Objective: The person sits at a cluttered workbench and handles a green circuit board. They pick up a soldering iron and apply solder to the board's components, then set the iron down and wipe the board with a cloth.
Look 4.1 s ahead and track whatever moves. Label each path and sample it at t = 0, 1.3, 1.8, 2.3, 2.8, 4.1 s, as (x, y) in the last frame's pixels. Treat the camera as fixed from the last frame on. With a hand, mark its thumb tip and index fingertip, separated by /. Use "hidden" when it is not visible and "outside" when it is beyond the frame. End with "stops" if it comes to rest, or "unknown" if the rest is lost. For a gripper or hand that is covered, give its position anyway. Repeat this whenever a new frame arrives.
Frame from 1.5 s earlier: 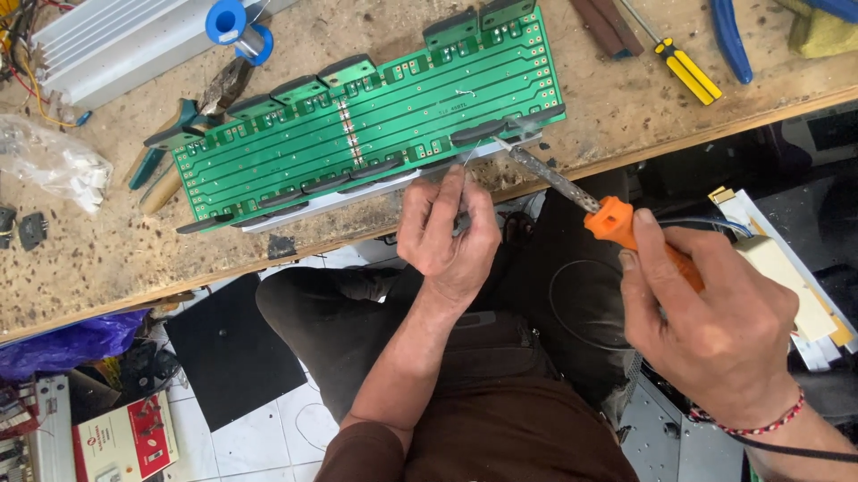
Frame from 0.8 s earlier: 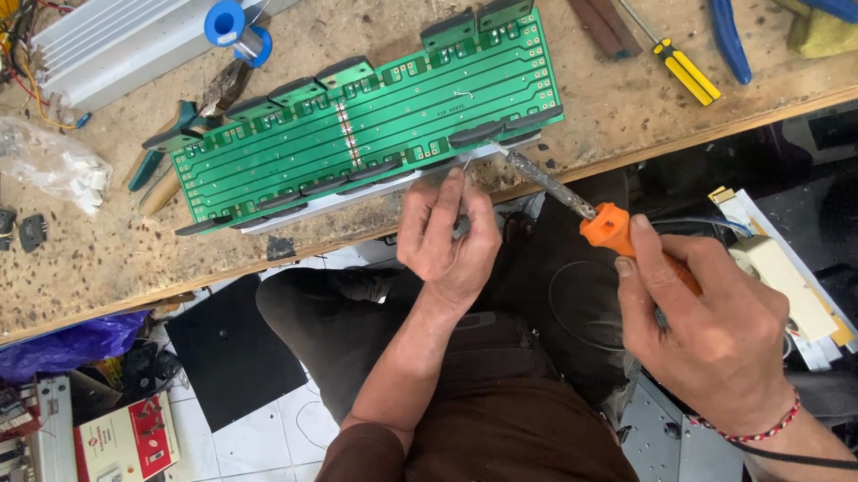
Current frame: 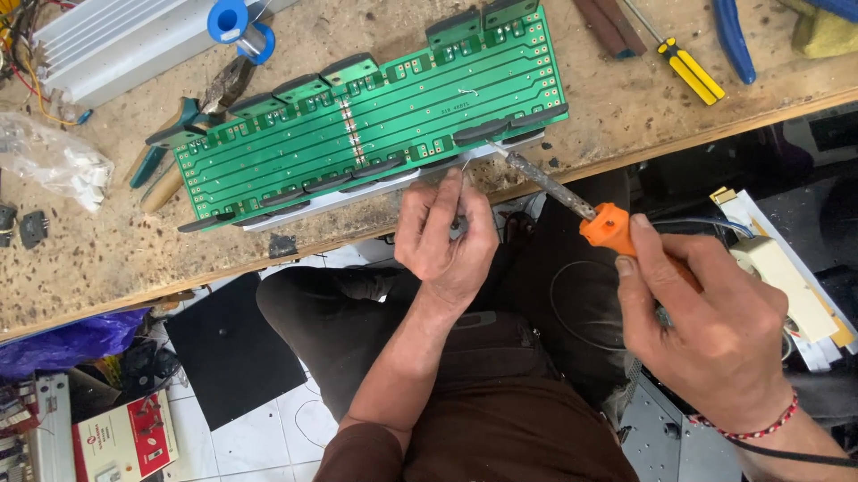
orange-handled soldering iron: (606, 228) (590, 233) (586, 236) (590, 242) (719, 206) hidden
small coil of solder wire: (459, 224) (458, 218) (460, 216) (458, 220) (469, 254) (488, 265)
left hand: (448, 181)/(459, 173) (452, 175)/(462, 165) (455, 171)/(464, 164) (447, 175)/(457, 165) (477, 211)/(485, 212) (493, 259)/(487, 243)
right hand: (634, 250)/(635, 222) (615, 260)/(618, 226) (604, 268)/(613, 238) (608, 276)/(619, 247) (741, 243)/(763, 214) outside

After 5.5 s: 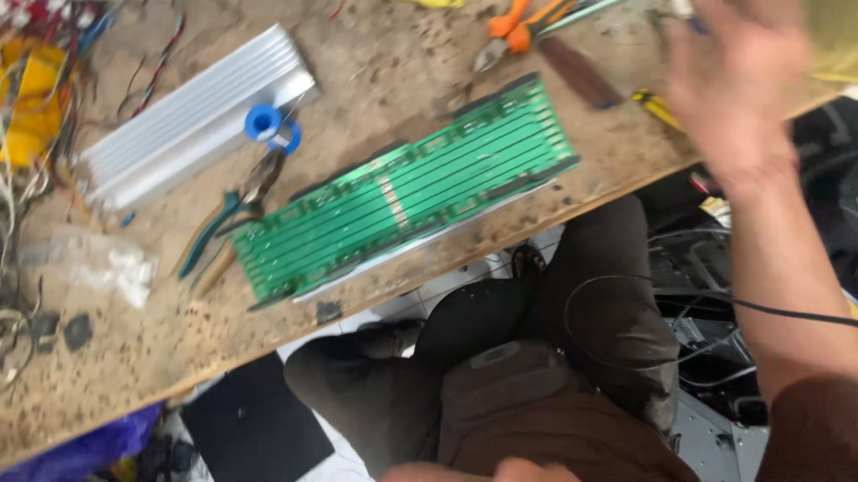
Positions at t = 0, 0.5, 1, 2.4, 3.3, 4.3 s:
right hand: (682, 28)/(693, 28) (842, 303)/(832, 314) (572, 203)/(568, 182) (504, 194)/(493, 186) (507, 190)/(496, 189) (548, 104)/(549, 100)

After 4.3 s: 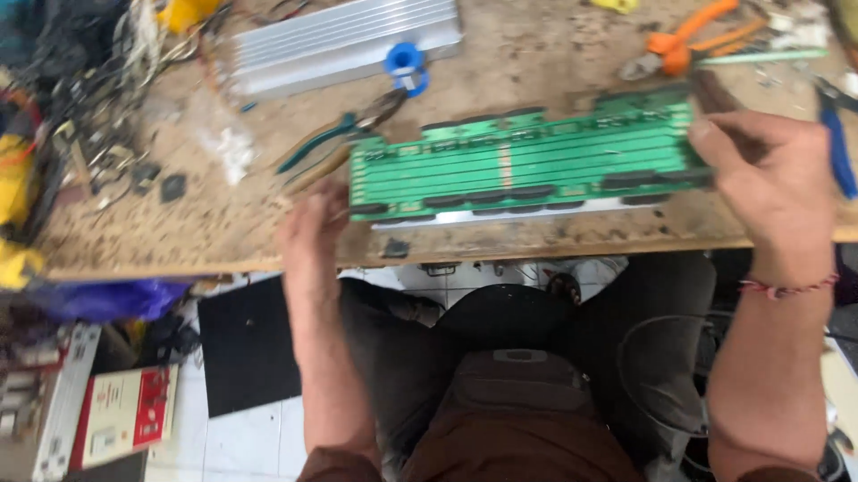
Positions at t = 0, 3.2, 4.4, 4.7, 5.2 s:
long green circuit board with striped traces and black transistors: (523, 163) (164, 180) (169, 178) (155, 177) (161, 179)
left hand: (321, 198)/(331, 181) (161, 270)/(158, 254) (172, 276)/(180, 289) (164, 271)/(174, 291) (171, 268)/(182, 283)
right hand: (697, 126)/(696, 124) (720, 224)/(718, 228) (485, 362)/(477, 352) (491, 352)/(482, 341) (494, 348)/(487, 338)

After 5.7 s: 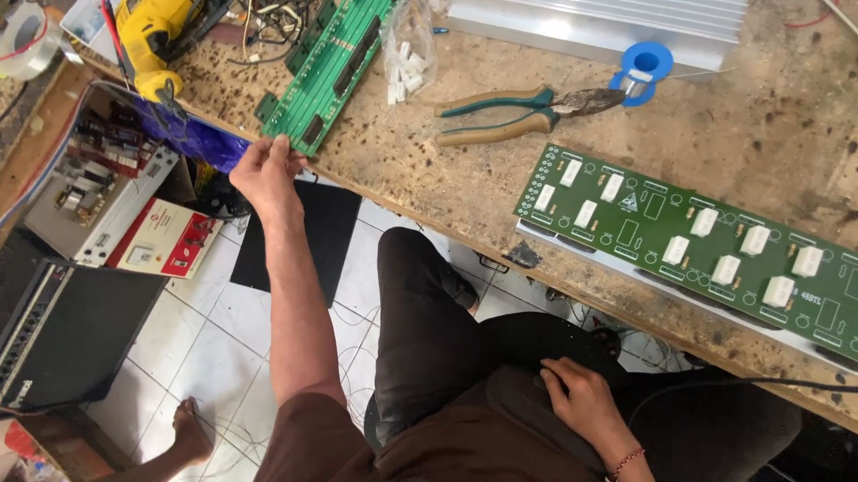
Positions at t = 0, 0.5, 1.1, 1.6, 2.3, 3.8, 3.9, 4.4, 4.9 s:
long green circuit board with striped traces and black transistors: (330, 70) (303, 94) stops
left hand: (284, 138)/(284, 145) (377, 242)/(376, 242) (423, 259)/(424, 244) (443, 190)/(442, 149) (435, 186)/(437, 151) (451, 251)/(465, 223) (449, 269)/(466, 245) (470, 277)/(474, 243) (458, 245)/(473, 217)
right hand: (543, 377)/(539, 362) (562, 358)/(566, 349) (612, 378)/(631, 380) (606, 390)/(627, 390) (604, 386)/(626, 389) (599, 385)/(620, 389) stops

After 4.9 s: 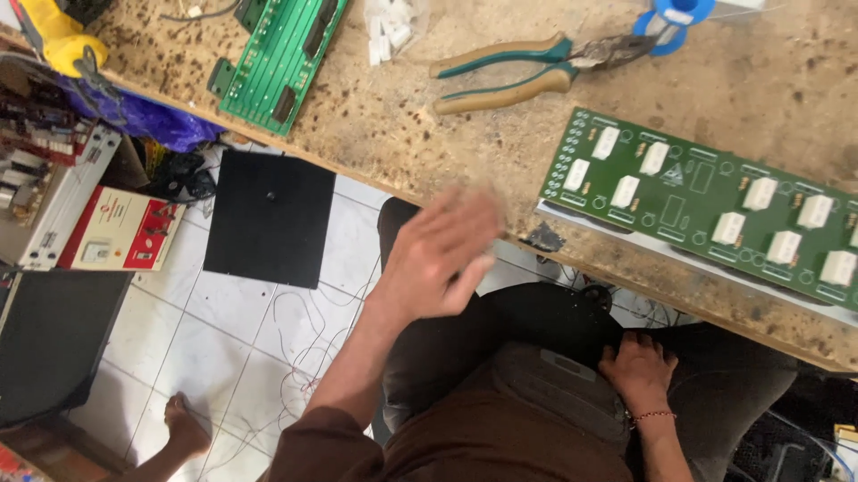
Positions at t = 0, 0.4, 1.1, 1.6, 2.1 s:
left hand: (489, 245)/(498, 207) (389, 116)/(386, 87) (435, 176)/(439, 144) (422, 174)/(425, 134) (472, 231)/(477, 194)

